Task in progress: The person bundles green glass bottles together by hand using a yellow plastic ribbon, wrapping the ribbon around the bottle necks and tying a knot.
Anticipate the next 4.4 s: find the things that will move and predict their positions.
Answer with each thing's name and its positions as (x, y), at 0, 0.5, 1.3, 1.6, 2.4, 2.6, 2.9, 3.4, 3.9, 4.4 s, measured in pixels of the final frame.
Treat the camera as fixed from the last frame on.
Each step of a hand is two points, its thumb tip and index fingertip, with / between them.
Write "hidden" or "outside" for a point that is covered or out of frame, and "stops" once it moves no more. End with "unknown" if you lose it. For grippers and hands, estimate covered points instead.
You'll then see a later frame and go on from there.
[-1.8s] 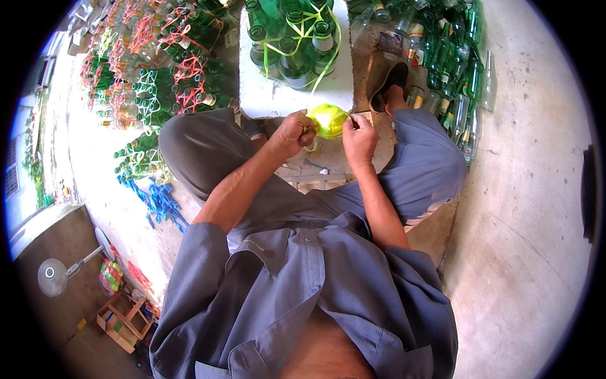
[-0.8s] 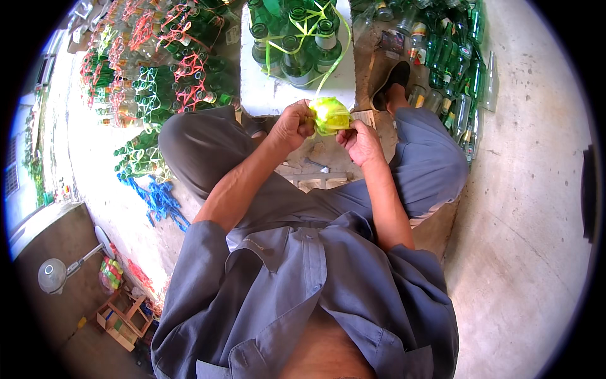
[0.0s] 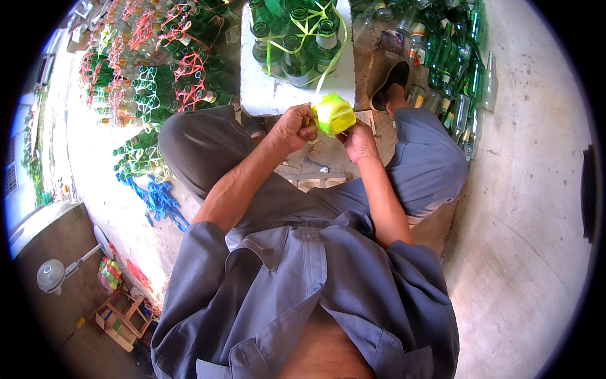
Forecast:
roll of yellow plastic ribbon: (334, 115) (336, 129) (336, 134) (339, 132) (340, 134) (340, 132) (340, 132) (339, 130) (341, 130) (358, 134)
yellow ribbon strand: (323, 79) (327, 82) (331, 83) (335, 83) (345, 88) (347, 85) (349, 86) (341, 86) (342, 89) (324, 124)
left hand: (314, 115)/(315, 112) (317, 123)/(316, 123) (317, 136)/(319, 137) (323, 131)/(325, 129) (334, 141)/(335, 137) (334, 135)/(331, 136) (326, 125)/(327, 133) (327, 126)/(325, 122) (332, 138)/(323, 125) (312, 124)/(316, 133)
right hand: (343, 119)/(339, 113) (350, 112)/(338, 109) (366, 122)/(366, 121) (364, 130)/(357, 144) (339, 139)/(343, 137) (342, 137)/(343, 135) (348, 136)/(347, 132) (348, 137)/(345, 134) (338, 138)/(341, 134) (354, 139)/(355, 133)

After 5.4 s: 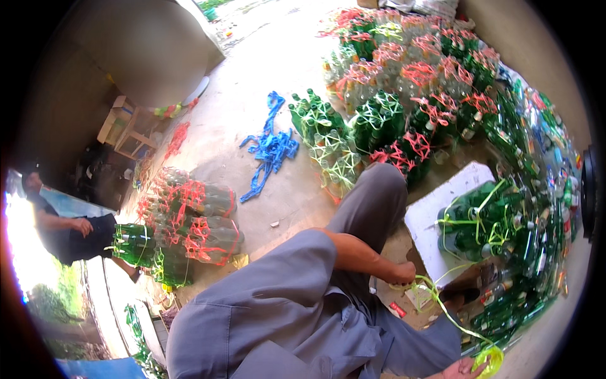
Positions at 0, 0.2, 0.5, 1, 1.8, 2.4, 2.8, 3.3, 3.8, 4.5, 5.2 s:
roll of yellow plastic ribbon: (489, 361) (500, 358) (507, 367) hidden (520, 367) hidden hidden outside outside (456, 308) (415, 314)
yellow ribbon strand: (431, 289) (426, 290) (428, 290) (424, 286) (419, 295) (419, 295) (425, 285) (411, 291) (412, 295) (413, 291) (404, 288)
left hand: (408, 280)/(407, 282) (407, 282)/(405, 285) (408, 285)/(406, 287) (393, 279)/(393, 281) (385, 292)/(382, 292) (389, 281)/(390, 283) (392, 267)/(390, 270) (388, 278)/(383, 279) (368, 288)/(366, 288) (365, 295)/(365, 296) (373, 305)/(370, 306)
right hand: (478, 369)/(488, 359) (489, 366)/(495, 362) (493, 376)/(500, 373) unknown

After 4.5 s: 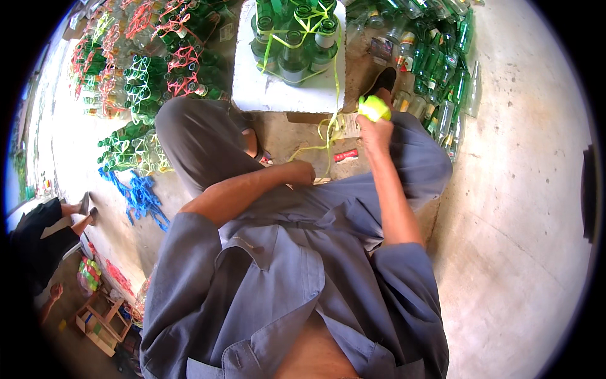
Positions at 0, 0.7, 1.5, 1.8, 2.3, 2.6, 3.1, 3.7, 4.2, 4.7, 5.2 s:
roll of yellow plastic ribbon: (374, 109) (364, 140) (355, 142) stops
yellow ribbon strand: (329, 137) (327, 140) (331, 131) (344, 84) (387, 58) (393, 31) (372, 49) (355, 37) (338, 3) stops
left hand: (305, 185)/(308, 184) (319, 184)/(319, 186) (326, 180)/(325, 183) (326, 181)/(326, 182) (329, 148)/(333, 140) (363, 69)/(363, 50) (372, 47)/(375, 46) (344, 47)/(350, 43) outside outside outside
right hand: (358, 113)/(362, 112) (354, 137)/(355, 142) (365, 81)/(365, 82) (337, 50)/(334, 54) (386, 33)/(382, 36) (407, 35)/(401, 42) (393, 18)/(386, 29) (344, 4)/(343, 8) outside/(341, 3) stops

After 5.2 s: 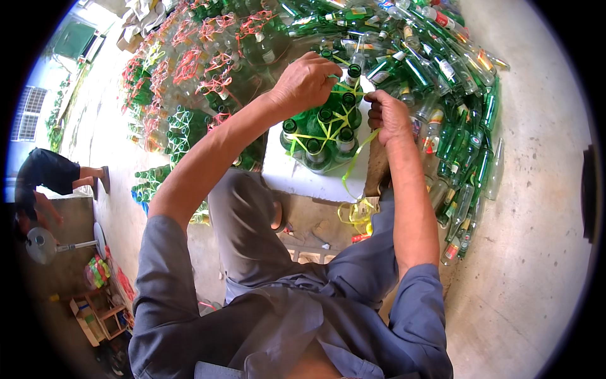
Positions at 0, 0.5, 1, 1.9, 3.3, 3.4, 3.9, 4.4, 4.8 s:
yellow ribbon strand: (362, 95) (365, 97) (367, 99) (369, 101) (378, 97) (378, 96) (378, 85) (351, 66) (354, 67)
left hand: (333, 81)/(338, 75) (350, 115)/(360, 97) (350, 116)/(354, 98) (352, 113)/(349, 102) (351, 114)/(358, 100) (350, 114)/(358, 100) (351, 111)/(361, 100) (346, 118)/(361, 102) (347, 116)/(354, 101)
right hand: (371, 92)/(366, 98) (368, 95)/(374, 101) (370, 97)/(373, 104) (372, 101)/(377, 109) (381, 96)/(388, 104) (382, 95)/(389, 103) (386, 82)/(397, 88) (352, 60)/(365, 57) (348, 63)/(351, 68)

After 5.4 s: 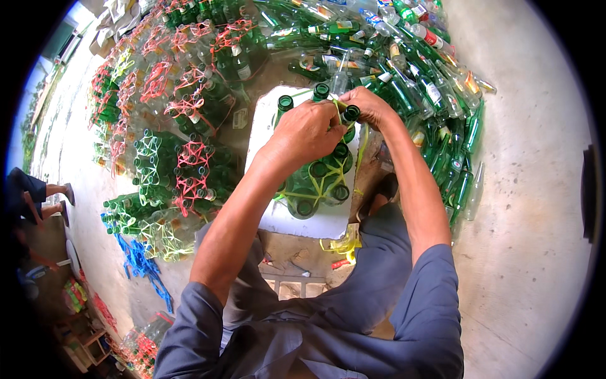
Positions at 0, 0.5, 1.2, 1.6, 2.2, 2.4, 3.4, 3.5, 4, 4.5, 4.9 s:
yellow ribbon strand: (338, 104) (338, 101) (338, 102) (339, 98) (339, 103) (336, 108) (335, 104) (336, 105) (347, 95) (305, 125) (325, 99)
left hand: (338, 129)/(329, 125) (342, 127)/(330, 125) (343, 129)/(335, 124) (334, 121)/(335, 115) (331, 131)/(333, 126) (324, 139)/(325, 134) (308, 135)/(306, 122) (311, 132)/(308, 117) (345, 80)/(350, 84) (328, 60)/(336, 54) (323, 51)/(329, 47)
right hand: (334, 108)/(336, 112) (330, 104)/(334, 108) (329, 101)/(335, 105) (330, 103)/(333, 108) (335, 98)/(338, 105) (336, 100)/(341, 107) (358, 88)/(359, 90) (362, 85)/(362, 86) (355, 95)/(346, 89) (289, 225)/(280, 205) (331, 178)/(341, 154)

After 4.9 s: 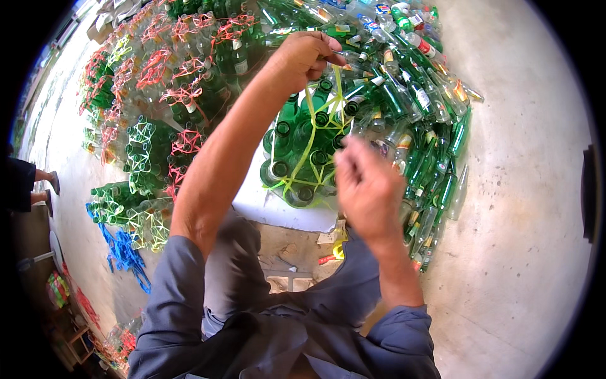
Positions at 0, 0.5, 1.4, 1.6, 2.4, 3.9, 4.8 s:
yellow ribbon strand: (327, 95) (332, 90) (337, 84) (325, 88) (323, 113) (309, 94) (302, 101)
left hand: (329, 51)/(334, 48) (336, 46)/(341, 43) (347, 35)/(348, 29) (319, 64)/(320, 56) (309, 134)/(311, 129) (298, 97)/(300, 94) (296, 95)/(299, 95)
right hand: (332, 165)/(342, 143) (311, 123)/(344, 103) (314, 120)/(334, 114) (313, 119)/(336, 108) (318, 116)/(336, 110) (308, 116)/(311, 113) (304, 108)/(310, 106)

